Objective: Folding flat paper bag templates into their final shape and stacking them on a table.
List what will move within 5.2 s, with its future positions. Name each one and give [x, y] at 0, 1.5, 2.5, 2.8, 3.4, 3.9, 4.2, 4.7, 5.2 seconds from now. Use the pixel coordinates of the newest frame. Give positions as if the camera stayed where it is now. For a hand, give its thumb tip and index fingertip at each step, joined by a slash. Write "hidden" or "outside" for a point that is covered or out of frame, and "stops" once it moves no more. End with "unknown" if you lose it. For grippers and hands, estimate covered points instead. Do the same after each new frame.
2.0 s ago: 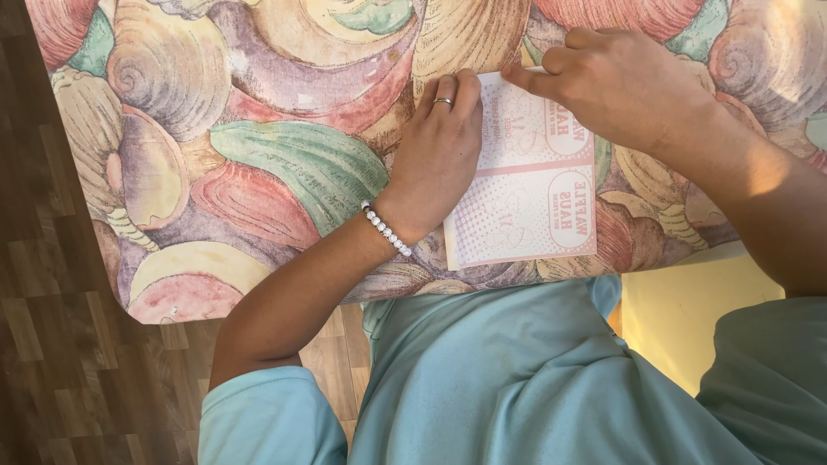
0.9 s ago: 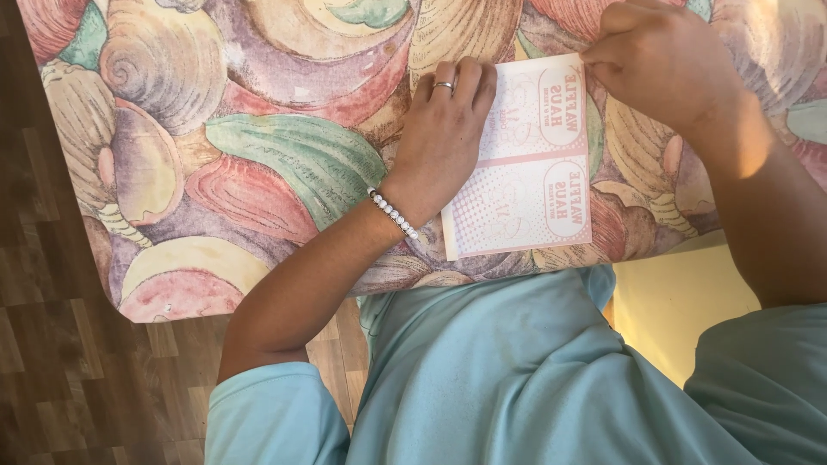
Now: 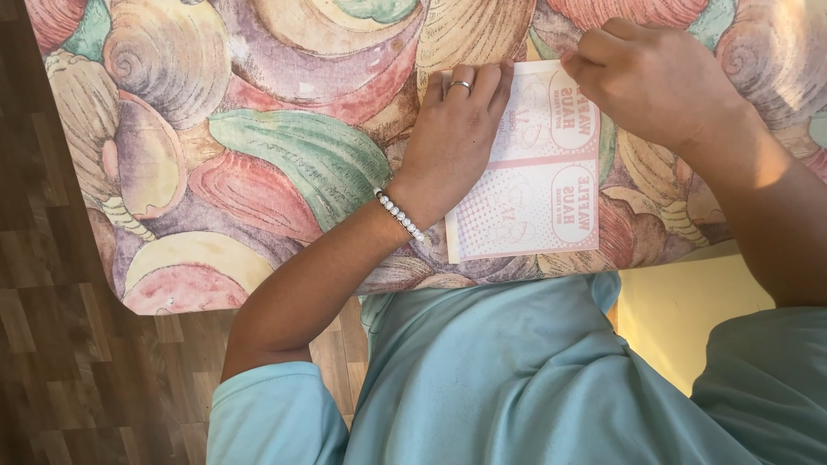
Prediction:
orange and white Waffle Haus paper bag template: [522, 161] [523, 157] [526, 156] [526, 159] [530, 99] [592, 61] [583, 62] [583, 83] [560, 85]
left hand: [482, 108]/[503, 62] [501, 83]/[488, 76] [485, 98]/[468, 62] [484, 100]/[465, 47] [502, 47]/[474, 26] [495, 60]/[500, 43] [488, 60]/[490, 46] [465, 16]/[493, 20] [541, 31]/[563, 5]
right hand: [584, 52]/[597, 74] [532, 89]/[525, 80] [612, 73]/[601, 83] [606, 69]/[593, 60] [574, 78]/[587, 40] [625, 47]/[651, 3] [615, 60]/[636, 22] [662, 45]/[652, 58] [604, 115]/[609, 13]

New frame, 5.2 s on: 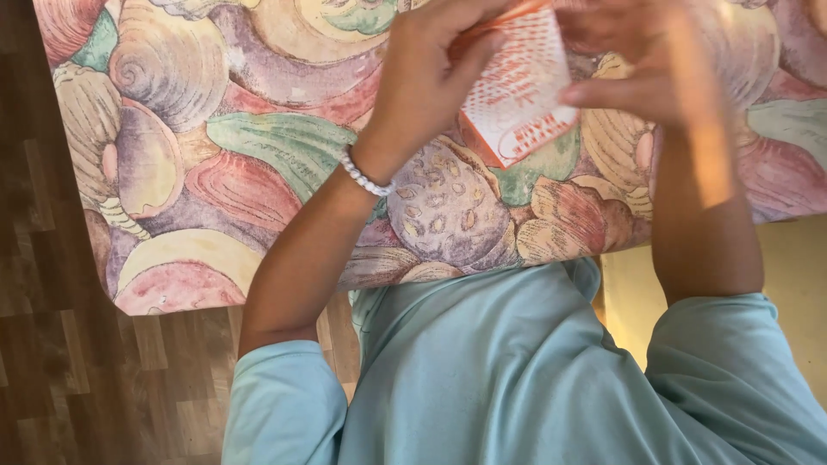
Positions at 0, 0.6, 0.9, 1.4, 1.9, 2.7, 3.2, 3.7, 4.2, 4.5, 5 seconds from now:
orange and white Waffle Haus paper bag template: [517, 80] [527, 63] [520, 66] [518, 74] [521, 74] [508, 89] [516, 101] [515, 114] [502, 55] [518, 37] [499, 104]
left hand: [495, 32]/[510, 10] [476, 49]/[471, 9] [470, 47]/[474, 6] [467, 47]/[485, 20] [467, 52]/[488, 30] [464, 52]/[484, 44] [467, 60]/[490, 53] [479, 60]/[489, 34] [457, 49]/[449, 22] [446, 65]/[423, 36] [449, 144]/[454, 107]
right hand: [558, 107]/[553, 20] [506, 66]/[535, 17] [501, 67]/[533, 18] [507, 68]/[522, 40] [506, 73]/[524, 50] [528, 135]/[564, 98] [567, 88]/[584, 75] [598, 64]/[610, 52] [466, 98]/[473, 79] [484, 70]/[494, 90] [479, 153]/[482, 152]

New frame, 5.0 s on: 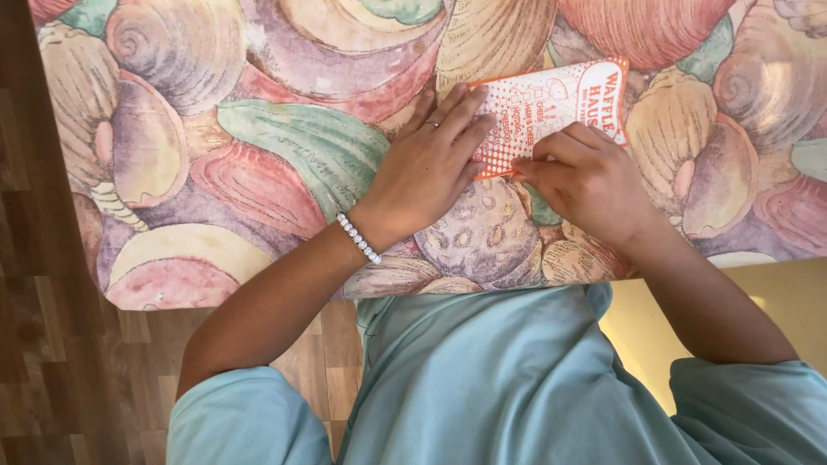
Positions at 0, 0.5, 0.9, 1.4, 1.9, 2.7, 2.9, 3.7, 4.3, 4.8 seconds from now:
left hand: [484, 156]/[493, 116] [487, 162]/[492, 117] [483, 170]/[495, 116] [488, 170]/[495, 115] [487, 169]/[496, 116] [486, 169]/[522, 112] [488, 168]/[518, 108] [488, 170]/[513, 100] [487, 171]/[515, 101] [499, 175]/[550, 144]
right hand: [516, 169]/[519, 168] [554, 158]/[537, 163] [572, 157]/[553, 160] [622, 148]/[592, 152] [592, 136]/[585, 134] [660, 77]/[661, 90] [567, 156]/[564, 155] [624, 163]/[600, 156] [618, 156]/[600, 154] [584, 148]/[562, 154]

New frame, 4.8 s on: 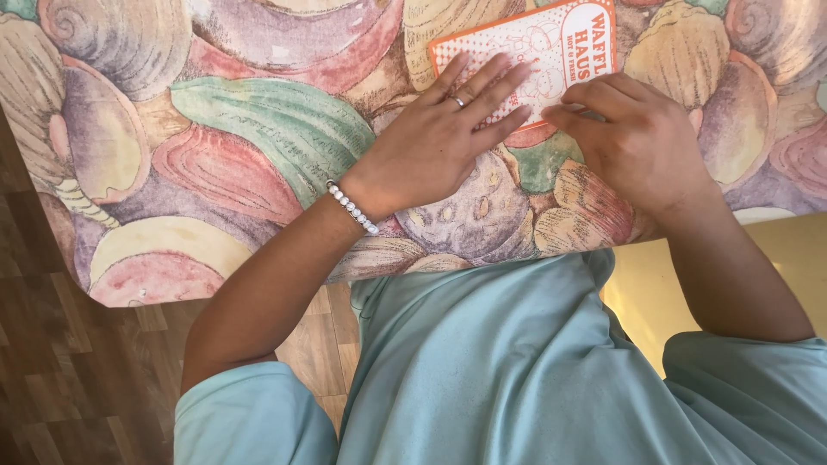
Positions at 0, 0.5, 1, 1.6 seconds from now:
left hand: [481, 143]/[534, 104] [480, 115]/[475, 108] [486, 129]/[509, 59] [489, 135]/[509, 55]
right hand: [573, 106]/[549, 115] [630, 102]/[581, 107] [597, 88]/[579, 102] [646, 2]/[639, 18]

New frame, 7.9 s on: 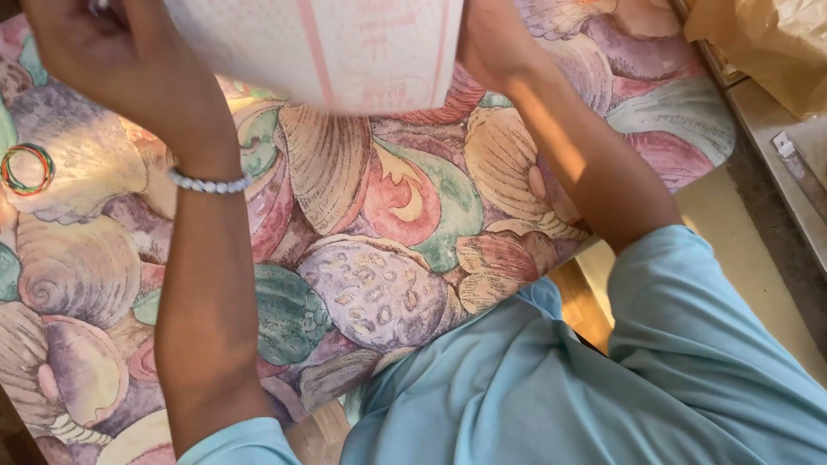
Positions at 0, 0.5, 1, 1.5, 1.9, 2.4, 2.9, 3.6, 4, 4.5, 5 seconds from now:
orange and white Waffle Haus paper bag template: [317, 39] [353, 84] [370, 77] [378, 79] [377, 76] [387, 80] [386, 84] [421, 221] [413, 214] stops
right hand: [438, 51]/[415, 19] [420, 71]/[412, 50] [431, 75]/[433, 42] [433, 77]/[449, 20] [430, 73]/[440, 50] [428, 77]/[439, 66] [440, 65]/outside [369, 142]/[375, 138] [366, 166]/[366, 159] [379, 154]/[371, 150] [382, 148]/[375, 148]

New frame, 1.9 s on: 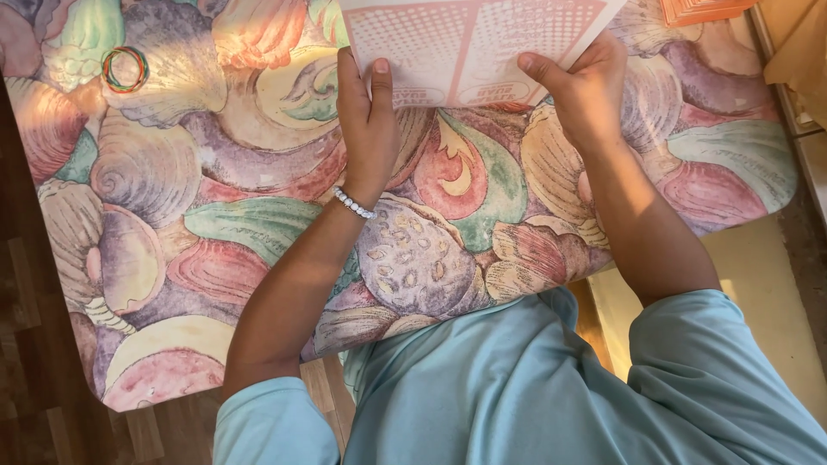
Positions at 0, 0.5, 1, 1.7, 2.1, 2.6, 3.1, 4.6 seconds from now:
orange and white Waffle Haus paper bag template: [468, 46] [476, 52] [476, 53] [473, 193] [460, 193] [459, 193] [458, 190] [453, 198]
left hand: [382, 61]/[383, 58] [382, 67]/[387, 63] [379, 72]/[391, 73] [376, 155]/[362, 120] [389, 142]/[395, 138] [384, 142]/[383, 144] [376, 140]/[381, 146] [390, 155]/[385, 157]
right hand: [517, 56]/[532, 36] [513, 59]/[527, 51] [542, 35]/outside [443, 109]/[447, 109] [428, 137]/[430, 131] [442, 129]/[435, 125] [445, 124]/[439, 123] [466, 138]/[437, 145]

